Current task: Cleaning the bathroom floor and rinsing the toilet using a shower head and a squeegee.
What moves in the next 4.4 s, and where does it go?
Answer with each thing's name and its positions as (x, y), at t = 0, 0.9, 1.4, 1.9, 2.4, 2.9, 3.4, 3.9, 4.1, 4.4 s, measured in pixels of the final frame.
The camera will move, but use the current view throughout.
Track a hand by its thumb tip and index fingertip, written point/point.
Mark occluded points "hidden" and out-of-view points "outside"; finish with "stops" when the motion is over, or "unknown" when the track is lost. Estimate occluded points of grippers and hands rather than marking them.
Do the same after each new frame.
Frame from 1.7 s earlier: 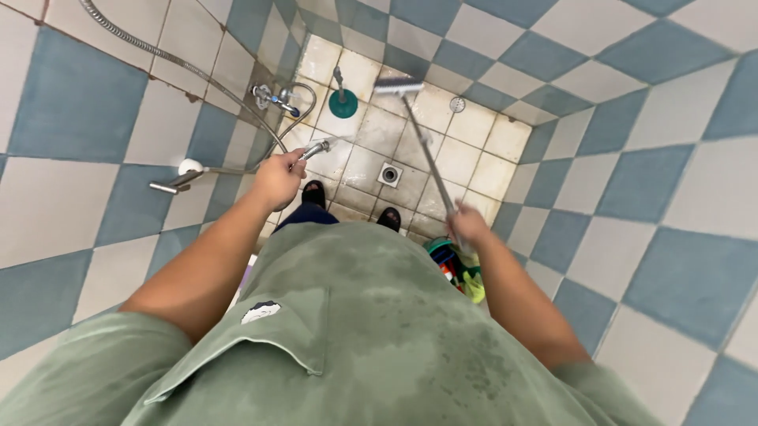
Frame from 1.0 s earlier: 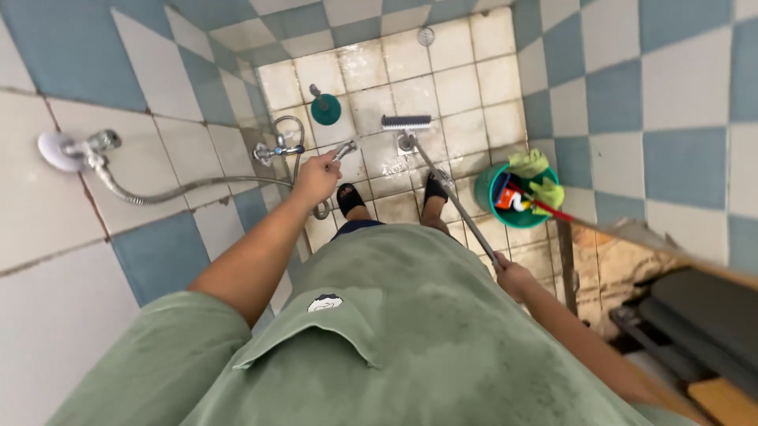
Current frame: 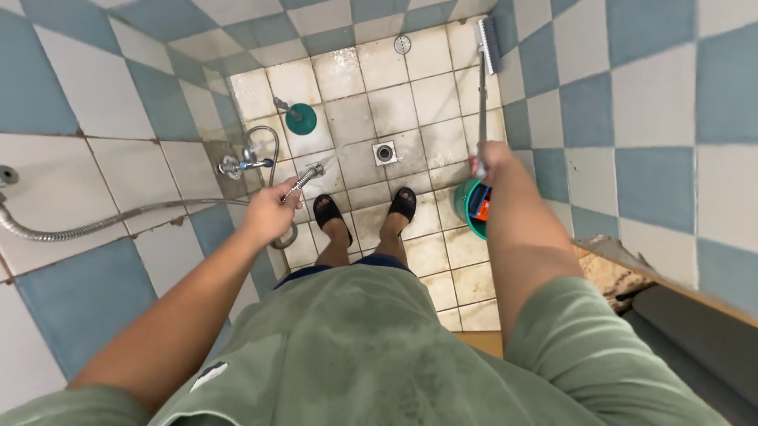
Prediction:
chrome handheld shower sprayer: (306, 179) (317, 175) (323, 172) (315, 164) (317, 167) (308, 166) (298, 177) (286, 173) (287, 173) (296, 175)
long-handled squeegee brush: (482, 101) (415, 215) (495, 103) (445, 161) (410, 217) (466, 108) (391, 141) (395, 133) (388, 118) (388, 113)
round metal drain cover: (402, 45) (402, 45) (402, 45) (402, 45) (402, 45) (402, 45) (357, 69) (320, 100) stops
left hand: (298, 195)/(299, 187) (310, 187)/(316, 172) (310, 190)/(312, 173) (304, 182)/(307, 166) (308, 179)/(313, 164) (300, 183)/(298, 166) (291, 193)/(290, 178) (280, 188)/(279, 175) (284, 190)/(280, 175) (288, 192)/(288, 177)
right hand: (479, 145)/(474, 148) (449, 292)/(449, 291) (504, 152)/(497, 150) (464, 235)/(461, 223) (445, 278)/(446, 301) (479, 152)/(470, 158) (407, 194)/(400, 209) (434, 196)/(448, 207) (416, 171)/(410, 176) (409, 169)/(412, 168)

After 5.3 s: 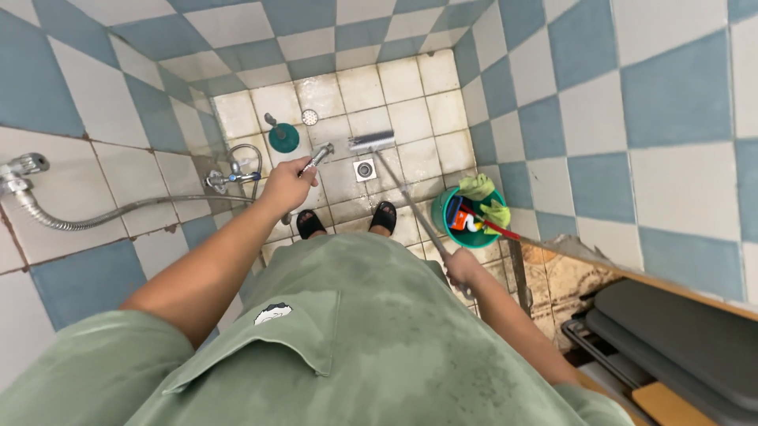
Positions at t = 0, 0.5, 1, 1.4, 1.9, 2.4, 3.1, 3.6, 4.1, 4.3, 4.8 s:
chrome handheld shower sprayer: (320, 156) (323, 158) (325, 162) (324, 170) (306, 170) (301, 181) (279, 205) (313, 230) (321, 223) (318, 229) (274, 183)
long-handled squeegee brush: (410, 200) (415, 115) (408, 215) (439, 186) (442, 175) (390, 222) (351, 143) (404, 177) (432, 213) (428, 229) (422, 236)
round metal drain cover: (309, 117) (309, 117) (309, 117) (309, 117) (309, 117) (309, 117) (309, 117) (348, 160) (376, 190) (372, 183) (366, 174)
left hand: (313, 170)/(311, 158) (319, 173)/(316, 164) (319, 175)/(320, 166) (317, 182)/(319, 186) (298, 182)/(301, 180) (297, 191)/(299, 194) (279, 219)/(279, 212) (317, 244)/(309, 236) (321, 238)/(313, 228) (313, 245)/(312, 235) (288, 198)/(297, 200)
right hand: (441, 250)/(448, 271) (436, 177)/(437, 189) (435, 287)/(438, 297) (469, 245)/(465, 260) (439, 229)/(436, 240) (414, 273)/(421, 291) (408, 187)/(403, 176) (465, 211)/(457, 203) (499, 251)/(493, 241) (486, 270)/(482, 259) (458, 310)/(458, 313)

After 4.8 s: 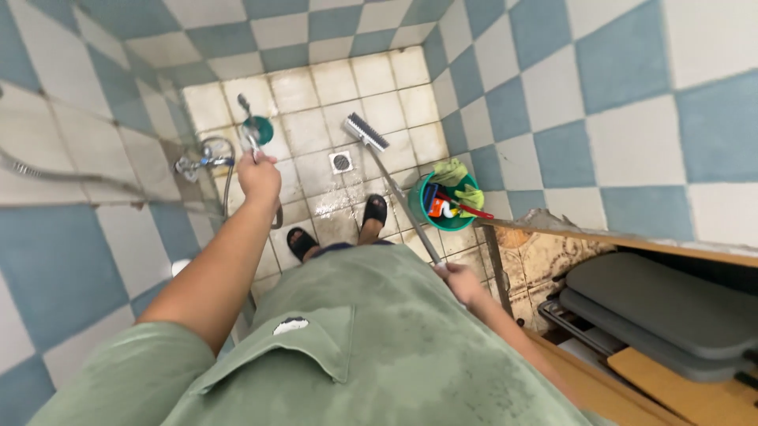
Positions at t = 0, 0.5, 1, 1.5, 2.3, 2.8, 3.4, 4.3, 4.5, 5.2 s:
chrome handheld shower sprayer: (251, 141) (450, 78) (511, 47) (181, 303) outside outside outside (340, 417) (320, 412) (312, 371)
long-handled squeegee brush: (400, 199) (454, 195) (501, 167) (438, 167) (385, 328) (381, 333) (374, 327) (364, 273) (378, 255) (378, 234)
left hand: (265, 155)/(274, 160) (432, 94)/(432, 81) (494, 73)/(495, 60) (230, 293)/(213, 289) outside outside outside outside/(342, 425) (335, 418)/(325, 418) (328, 382)/(317, 383)
right hand: (438, 267)/(438, 272) (463, 250)/(462, 252) (511, 219)/(511, 220) (479, 194)/(485, 195) (421, 295)/(425, 293) (408, 299)/(411, 295) (397, 283)/(405, 284) (427, 234)/(418, 231) (447, 222)/(433, 218) (440, 204)/(447, 198)

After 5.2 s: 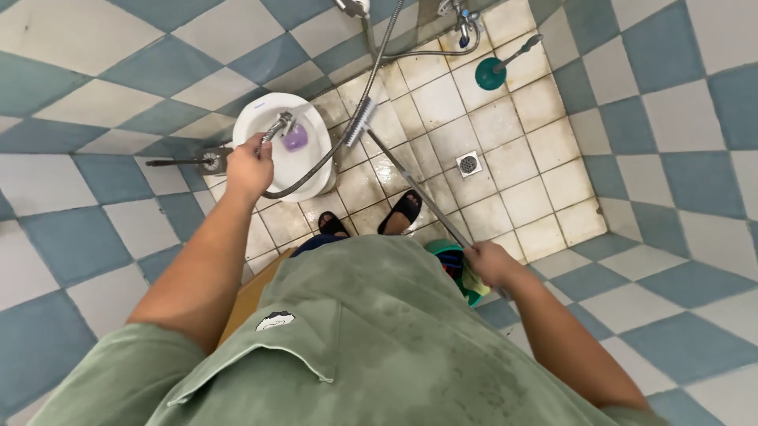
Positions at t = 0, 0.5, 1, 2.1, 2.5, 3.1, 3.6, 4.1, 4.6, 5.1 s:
chrome handheld shower sprayer: (276, 128) (266, 123) (284, 114) (483, 94) (472, 230) (410, 370) (405, 399) (418, 399) (390, 404) (367, 414)
long-handled squeegee brush: (417, 189) (400, 160) (424, 169) (473, 147) (366, 280) (310, 340) (303, 314) (335, 344) (308, 320) (302, 353)
left hand: (266, 145)/(263, 135) (259, 141)/(258, 131) (276, 127)/(273, 117) (470, 87)/(471, 89) (476, 219)/(474, 220) (414, 365)/(417, 361) (409, 398)/(412, 392) (422, 400)/(425, 390) (395, 403)/(397, 394) (370, 412)/(375, 403)
right hand: (462, 250)/(468, 259) (459, 225)/(468, 230) (490, 250)/(486, 239) (439, 216)/(441, 214) (277, 297)/(285, 295) (246, 295)/(253, 299) (235, 262)/(233, 242) (292, 296)/(288, 284) (280, 262)/(273, 244) (269, 303)/(250, 305)

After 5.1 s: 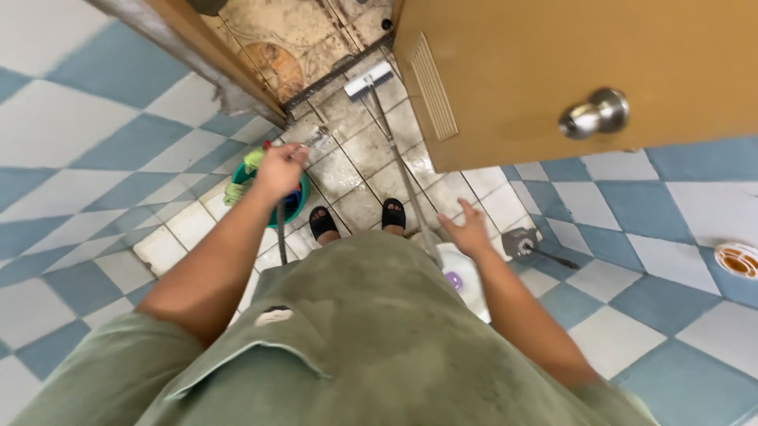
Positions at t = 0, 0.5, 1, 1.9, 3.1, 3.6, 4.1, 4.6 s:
chrome handheld shower sprayer: (309, 140) (331, 153) (325, 167) (274, 233) (267, 213) (311, 168) (317, 171) (291, 256)
long-handled squeegee brush: (398, 156) (425, 125) (423, 152) (373, 158) (339, 174) (378, 119) (411, 151) (350, 242)
left hand: (306, 151)/(304, 150) (329, 162)/(323, 161) (323, 179)/(316, 174) (273, 249)/(268, 243) (272, 229)/(267, 216) (309, 181)/(307, 174) (318, 187)/(313, 179) (292, 274)/(291, 265)
right hand: (437, 220)/(458, 203) (462, 209)/(451, 188) (427, 197)/(439, 198) (398, 191)/(406, 200) (378, 224)/(384, 227) (409, 166)/(415, 168) (455, 180)/(460, 194) (371, 263)/(378, 270)

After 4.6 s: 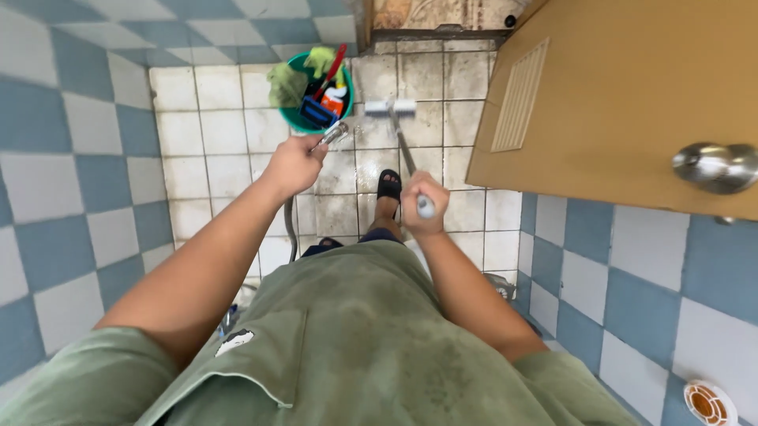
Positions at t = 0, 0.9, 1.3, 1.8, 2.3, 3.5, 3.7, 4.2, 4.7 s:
chrome handheld shower sprayer: (332, 135) (281, 197) (228, 212) (175, 312) outside hidden hidden outside outside
long-handled squeegee brush: (405, 151) (358, 209) (269, 268) (155, 303) (169, 358) (171, 355) (166, 365) (150, 390) outside
left hand: (324, 152)/(325, 146) (268, 211)/(271, 206) (214, 233)/(216, 225) (172, 336)/(185, 342) outside outside outside outside outside
right hand: (411, 185)/(413, 196) (388, 211)/(387, 222) (318, 276)/(326, 281) (126, 225)/(173, 241) (132, 333)/(150, 331) (154, 335)/(168, 337) (144, 348)/(159, 351) (104, 373)/(118, 374) outside

